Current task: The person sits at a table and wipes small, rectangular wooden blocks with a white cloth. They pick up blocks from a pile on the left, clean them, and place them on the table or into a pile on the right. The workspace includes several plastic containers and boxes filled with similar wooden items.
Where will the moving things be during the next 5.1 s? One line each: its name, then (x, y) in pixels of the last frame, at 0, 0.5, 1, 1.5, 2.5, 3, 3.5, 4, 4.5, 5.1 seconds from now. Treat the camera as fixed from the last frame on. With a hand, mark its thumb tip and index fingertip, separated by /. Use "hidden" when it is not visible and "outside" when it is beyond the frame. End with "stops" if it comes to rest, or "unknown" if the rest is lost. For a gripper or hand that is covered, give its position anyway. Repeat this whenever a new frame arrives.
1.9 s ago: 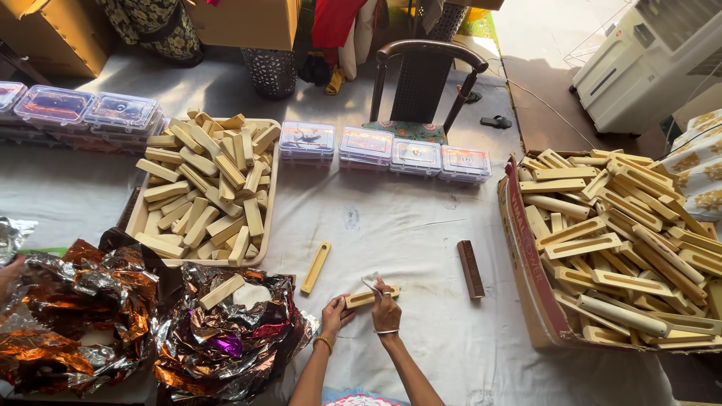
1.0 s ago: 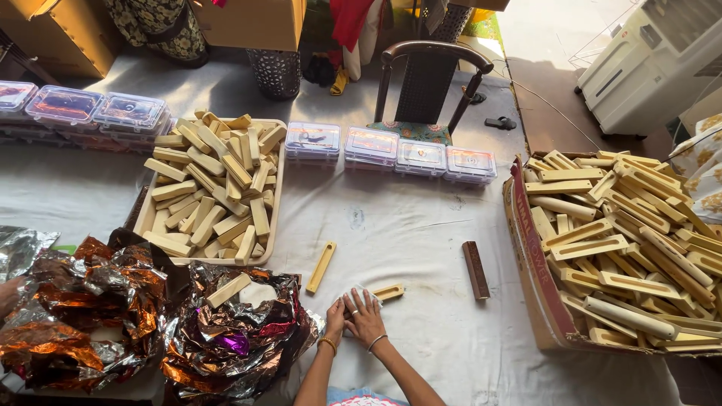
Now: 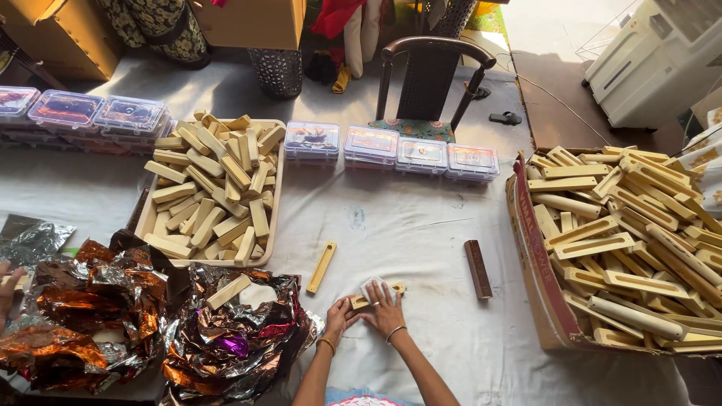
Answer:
small white cloth: (375, 289) (366, 295) (389, 284) (377, 295) (360, 298) (354, 303) (367, 294) (384, 287) (368, 295) (389, 287)
right hand: (359, 316)/(367, 284) (344, 325)/(363, 289) (371, 306)/(384, 278) (363, 316)/(371, 288) (353, 325)/(360, 295) (344, 330)/(354, 297) (347, 314)/(365, 286) (366, 308)/(380, 281) (358, 318)/(358, 293) (371, 302)/(385, 281)

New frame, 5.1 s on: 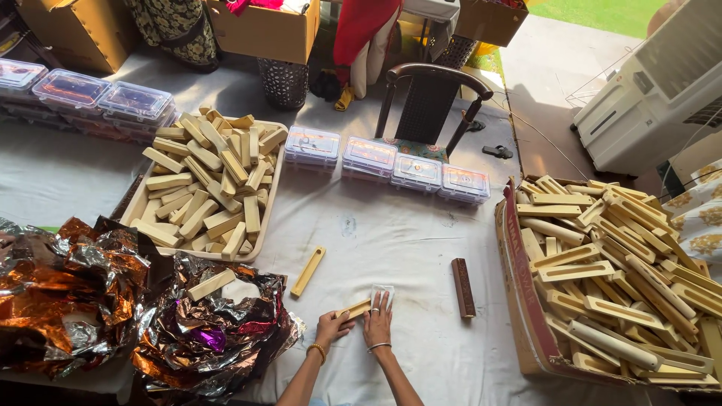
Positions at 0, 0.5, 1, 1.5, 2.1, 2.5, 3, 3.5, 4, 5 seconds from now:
light wooden slotted block: (362, 307) (354, 294) (377, 304) (377, 305) (365, 292) (365, 294) (369, 289) (377, 297) (381, 308) (379, 304)
small white cloth: (382, 295) (353, 300) (378, 295) (379, 294) (368, 289) (371, 299) (378, 276) (384, 288) (391, 298) (379, 304)
left hand: (349, 310)/(350, 312) (348, 300)/(357, 310) (368, 318)/(362, 329) (368, 315)/(359, 324) (364, 313)/(356, 317) (367, 312)/(357, 318) (364, 304)/(356, 309) (371, 315)/(364, 323) (372, 322)/(367, 334) (368, 314)/(365, 335)
right hand: (364, 310)/(379, 289) (367, 298)/(364, 289) (380, 285)/(370, 290) (382, 289)/(392, 285) (369, 284)/(368, 301) (368, 293)/(362, 301) (375, 278)/(368, 284) (388, 284)/(379, 290) (395, 290)/(387, 293) (393, 289)/(372, 287)

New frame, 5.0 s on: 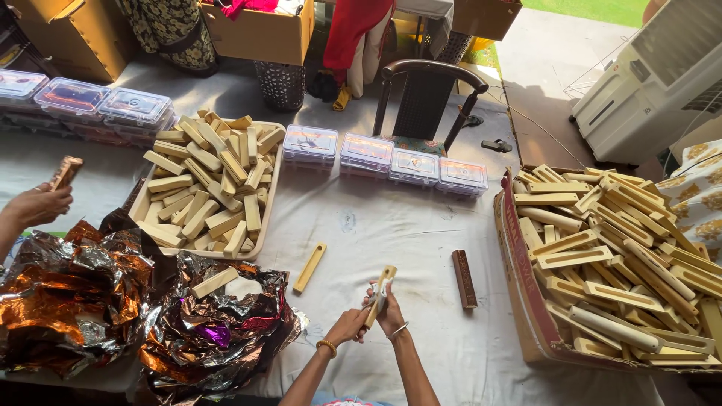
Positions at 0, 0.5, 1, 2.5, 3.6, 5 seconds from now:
light wooden slotted block: (378, 297) (376, 298) (370, 295) (373, 316) (370, 312) (353, 311)
small white cloth: (378, 297) (376, 299) hidden (385, 299) (392, 289) (352, 320)
left hand: (368, 307)/(365, 328) (367, 306)/(365, 328) (362, 303)/(364, 321) (364, 324)/(361, 343) (360, 324)/(362, 335) (352, 282)/(354, 280)
right hand: (390, 281)/(370, 280) (385, 282)/(369, 285) (368, 285)/(365, 291) (400, 279)/(385, 281) (388, 276)/(386, 274) (342, 328)/(343, 322)

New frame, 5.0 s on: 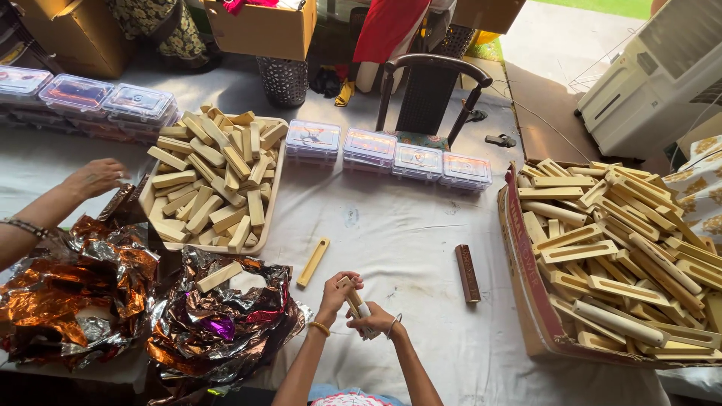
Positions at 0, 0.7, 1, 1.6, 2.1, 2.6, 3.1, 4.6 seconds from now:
light wooden slotted block: (358, 306) (366, 294) (379, 297) (378, 303) (378, 301) (385, 298) (376, 294) (371, 296)
small white cloth: (357, 315) (392, 296) (405, 285) (400, 291) (390, 286) (397, 285) (418, 283) (356, 303)
left hand: (356, 277)/(358, 275) (350, 288)/(347, 299) (364, 297)/(356, 317) (366, 300)/(358, 322) (368, 304)/(360, 327) (371, 302)/(369, 321) (356, 301)/(354, 293) (349, 306)/(350, 295)
right hand: (346, 322)/(347, 317) (381, 280)/(380, 290) (413, 273)/(405, 266) (410, 272)/(399, 278) (388, 267)/(388, 271) (419, 270)/(397, 268) (422, 288)/(433, 284) (354, 307)/(356, 294)

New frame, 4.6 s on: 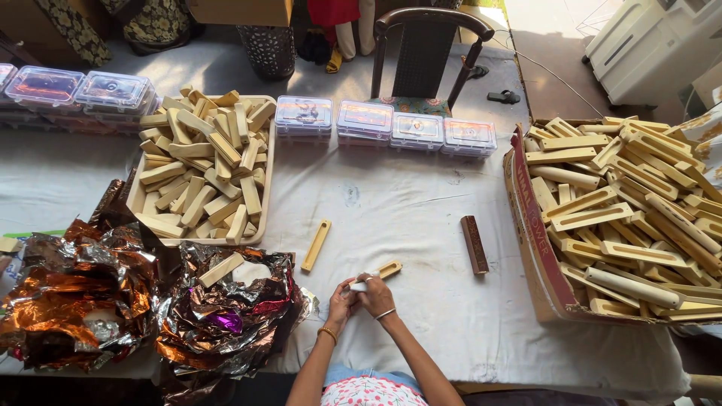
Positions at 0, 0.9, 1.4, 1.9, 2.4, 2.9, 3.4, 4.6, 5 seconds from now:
small white cloth: (360, 285) (383, 279) (357, 285) (387, 267) (354, 281) (378, 270) (389, 270) (391, 270) (361, 282)
right hand: (359, 289)/(360, 276) (388, 286)/(383, 265) (364, 290)/(357, 277) (379, 277)/(385, 251) (350, 294)/(348, 273) (357, 281)/(374, 260) (389, 281)/(386, 272) (384, 280)/(381, 271) (359, 291)/(355, 285)

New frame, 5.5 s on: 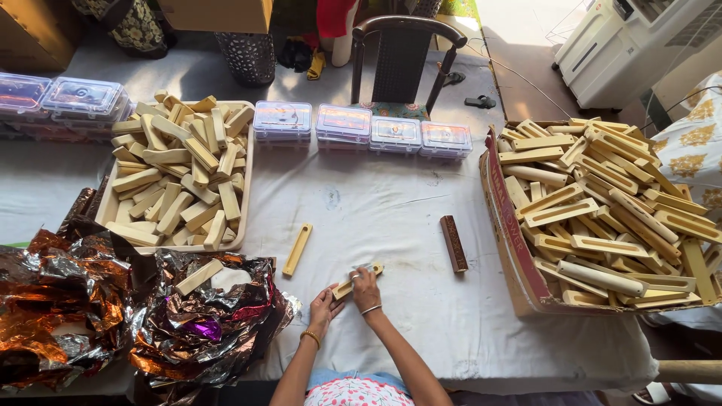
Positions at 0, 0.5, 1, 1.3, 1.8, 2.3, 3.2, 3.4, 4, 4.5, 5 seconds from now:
small white cloth: (361, 273) (366, 273) (323, 292) (370, 271) (339, 281) (329, 283) (350, 286) (348, 290) (337, 293) (349, 283) (368, 273)
left hand: (329, 287)/(338, 283) (337, 292)/(337, 283) (336, 292)/(325, 276) (338, 292)/(333, 281) (333, 290)/(326, 282) (331, 288)/(326, 275) (340, 301)/(333, 281) (339, 303)/(335, 284) (337, 304)/(331, 288) (339, 290)/(334, 281) (337, 293)/(330, 281)
right hand: (358, 281)/(352, 273) (367, 275)/(363, 259) (336, 301)/(319, 288) (377, 275)/(365, 264) (348, 285)/(334, 276) (342, 294)/(327, 279) (354, 295)/(341, 283) (356, 298)/(342, 285) (346, 300)/(334, 280) (346, 290)/(344, 271) (374, 279)/(361, 263)

